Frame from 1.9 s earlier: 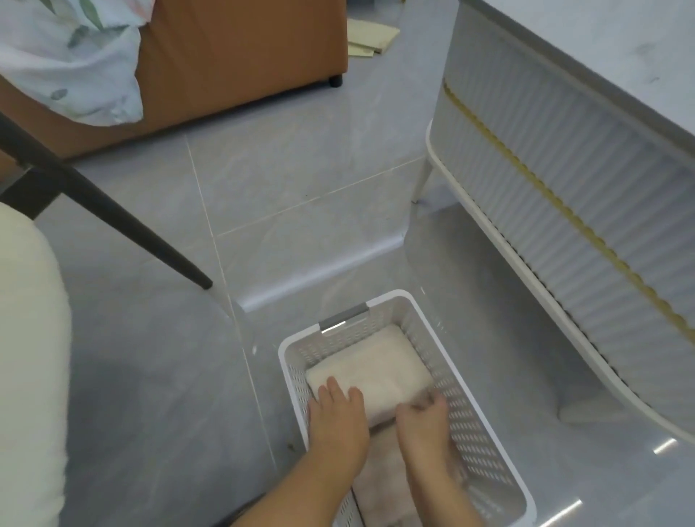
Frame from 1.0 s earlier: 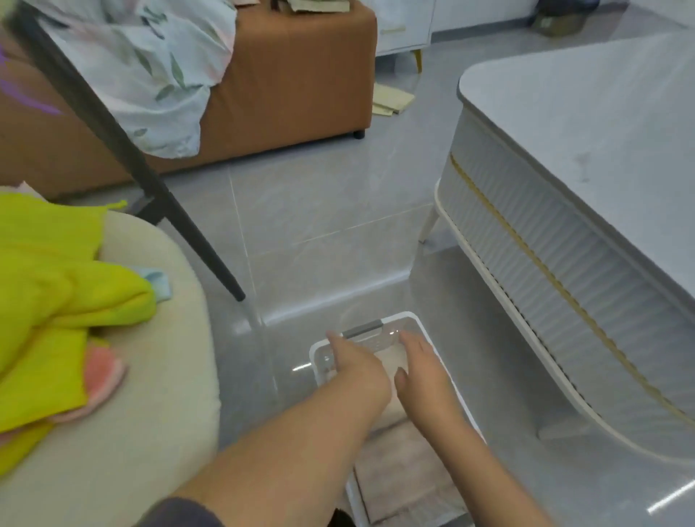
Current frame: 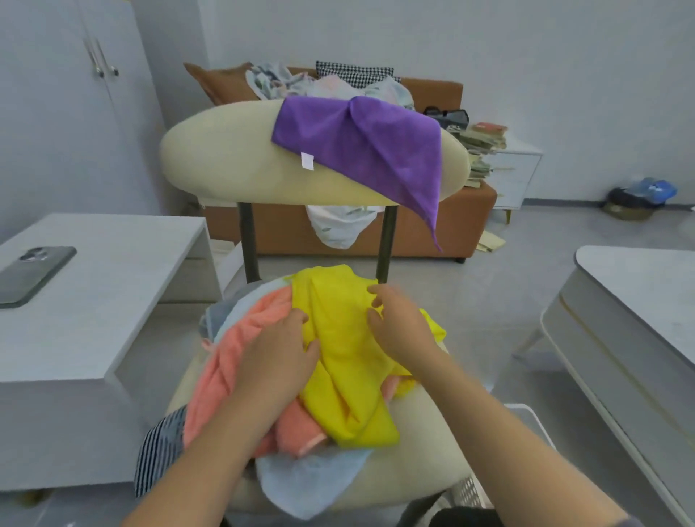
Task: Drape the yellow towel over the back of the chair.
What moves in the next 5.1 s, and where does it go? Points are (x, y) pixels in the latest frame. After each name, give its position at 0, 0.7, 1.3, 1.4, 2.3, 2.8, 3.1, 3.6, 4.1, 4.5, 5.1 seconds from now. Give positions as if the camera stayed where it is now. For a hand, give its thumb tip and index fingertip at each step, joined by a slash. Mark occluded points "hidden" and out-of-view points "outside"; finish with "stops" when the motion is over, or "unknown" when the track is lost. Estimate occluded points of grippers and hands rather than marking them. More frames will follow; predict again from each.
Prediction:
yellow towel with loop: (343, 342) (341, 280) (343, 210) (363, 213) (279, 166) (263, 119) (232, 184) stops
yellow towel with label: hidden hidden (334, 325) (334, 325) (334, 325) (334, 325) (334, 325) (356, 320) (363, 218) (392, 245) (280, 303)
left hand: (317, 334)/(307, 312) (285, 155)/(291, 154) outside (248, 14)/outside (306, 85)/(289, 96) (296, 160)/(299, 152) (333, 296)/(330, 297) (343, 292)/(337, 300) (268, 149)/(287, 151) outside/(324, 33) outside
right hand: (373, 308)/(370, 285) (391, 269)/(407, 268) (408, 59)/(406, 87) (374, 41)/(366, 67) (317, 148)/(319, 158) (349, 213)/(359, 212) (372, 298)/(368, 307) (384, 333)/(383, 321) (431, 120)/(437, 143) outside/(433, 67) (512, 181)/(525, 194)

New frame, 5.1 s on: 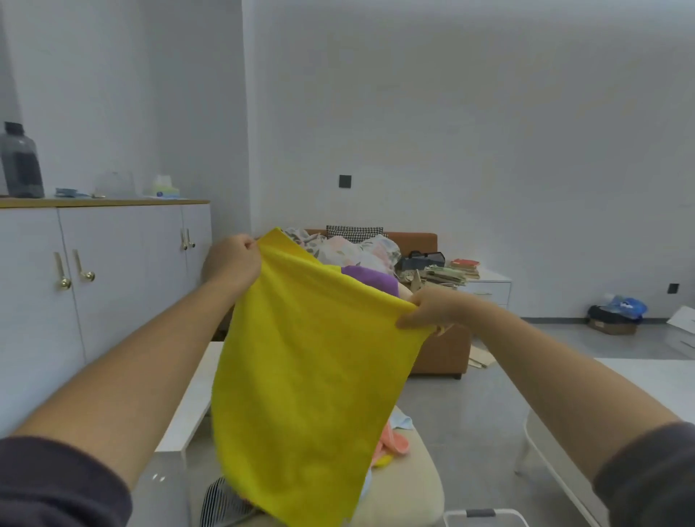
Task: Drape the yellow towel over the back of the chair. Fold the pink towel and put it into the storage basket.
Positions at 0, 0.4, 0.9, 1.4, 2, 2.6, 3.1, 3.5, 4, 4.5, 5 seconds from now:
yellow towel with label: (304, 380) (338, 345) (316, 288) (308, 308) (300, 298) stops
pink towel: (391, 442) (391, 442) (391, 442) (391, 442) (391, 442) (323, 419) (322, 410) (317, 413) (318, 409) (316, 413) (319, 420)
left hand: (248, 242)/(256, 256) (281, 238)/(286, 237) (293, 252)/(299, 219) (298, 267)/(286, 259) (300, 323)/(295, 303) (324, 444)/(320, 440) (319, 425)/(325, 401) (325, 431)/(335, 425) (339, 425)/(336, 427) (320, 414)/(325, 400) (305, 426)/(320, 416)
right hand: (398, 321)/(410, 326) (408, 267)/(393, 272) (340, 256)/(327, 227) (313, 272)/(316, 251) (330, 316)/(334, 292) (373, 429)/(372, 412) (352, 427)/(341, 419) (350, 448)/(332, 443) (361, 446)/(338, 431) (368, 445)/(355, 435) (375, 448)/(366, 446)

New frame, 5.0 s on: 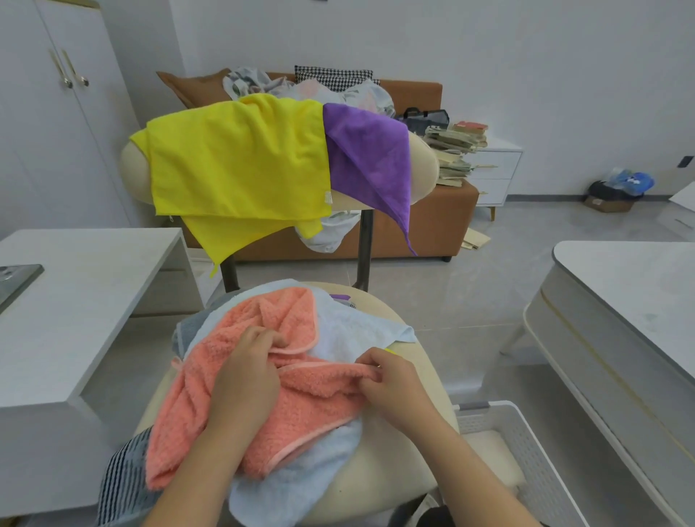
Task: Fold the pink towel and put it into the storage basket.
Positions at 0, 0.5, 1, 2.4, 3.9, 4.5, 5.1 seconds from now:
pink towel: (271, 386) (280, 388) (275, 366) outside (329, 418) (319, 418) (317, 413)
left hand: (263, 358)/(286, 342) (256, 340)/(268, 304) (253, 247)/(264, 228) unknown
right hand: (369, 381)/(356, 379) (385, 356)/(391, 360) (462, 246)/(448, 235) unknown

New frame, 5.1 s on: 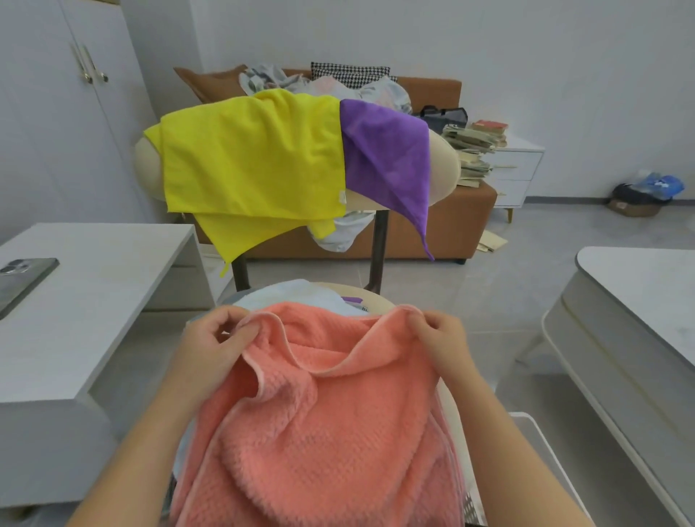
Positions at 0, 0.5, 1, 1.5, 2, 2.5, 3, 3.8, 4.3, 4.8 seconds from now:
pink towel: (326, 424) (331, 431) (329, 421) (327, 423) (331, 415) (345, 411) (323, 450) (314, 351) (313, 388) (311, 398)
left hand: (258, 324)/(258, 328) (232, 337)/(230, 342) (239, 335)/(235, 351) (228, 332)/(226, 327) (215, 301)/(221, 301) (31, 153)/(56, 162) outside (193, 195)/(197, 212) (175, 328)/(186, 323) (160, 459)/(165, 459)
right hand: (409, 316)/(417, 339) (450, 328)/(448, 321) (437, 317)/(438, 319) (447, 328)/(445, 316) (463, 306)/(455, 305) (671, 186)/(641, 188) outside (455, 221)/(446, 227) (453, 315)/(447, 313) (458, 434)/(453, 430)

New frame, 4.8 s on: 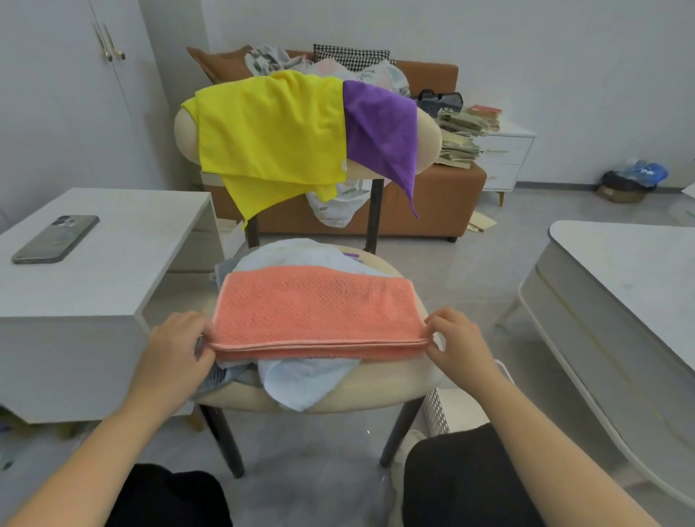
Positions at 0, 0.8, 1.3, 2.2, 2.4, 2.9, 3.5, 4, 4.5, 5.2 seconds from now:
pink towel: (318, 313) (321, 314) (321, 313) (316, 315) (315, 315) (320, 308) (350, 310) (347, 307) (338, 309) (342, 312)
left hand: (207, 350)/(213, 346) (210, 349)/(221, 344) (318, 309)/(313, 277) (219, 277)/(219, 277) (235, 283)/(231, 295) (263, 274)/(263, 270) (345, 308)/(327, 247) (329, 284)/(323, 250) (332, 244)/(329, 257) (321, 300)/(314, 268)
right hand: (431, 346)/(426, 342) (437, 345)/(420, 341) (336, 312)/(343, 283) (285, 303)/(296, 273) (284, 303)/(294, 273) (290, 300)/(295, 272) (343, 305)/(338, 306) (348, 295)/(347, 274) (327, 294)/(315, 301) (332, 314)/(331, 307)

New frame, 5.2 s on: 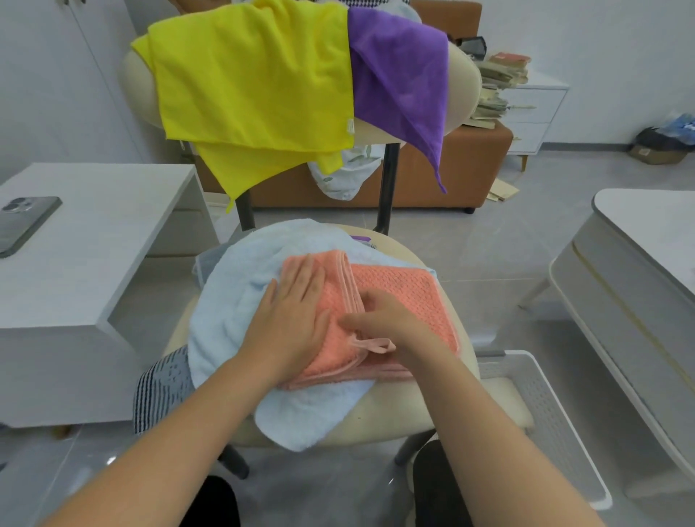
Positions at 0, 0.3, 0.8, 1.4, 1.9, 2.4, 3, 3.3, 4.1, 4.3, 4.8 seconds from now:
pink towel: (353, 318) (352, 317) (351, 316) (414, 309) (419, 316) (426, 330) (418, 365) (412, 364) (399, 290) (427, 278) (570, 330)
left hand: (325, 306)/(316, 261) (328, 308)/(330, 260) (294, 285)/(277, 263) (376, 300)/(399, 277) (413, 293)/(396, 295) (412, 295)/(390, 250) (375, 341)/(369, 323) (358, 332)/(347, 323) (344, 279)/(347, 288) (399, 282)/(389, 271) (517, 329)/(499, 306)
right hand: (340, 322)/(339, 310) (367, 311)/(361, 285) (342, 306)/(350, 261) (421, 279)/(407, 293) (434, 291)/(430, 302) (435, 291)/(413, 273) (418, 314)/(404, 308) (409, 312)/(397, 303) (428, 272)/(422, 267) (454, 268)/(450, 260) (610, 335)/(599, 324)

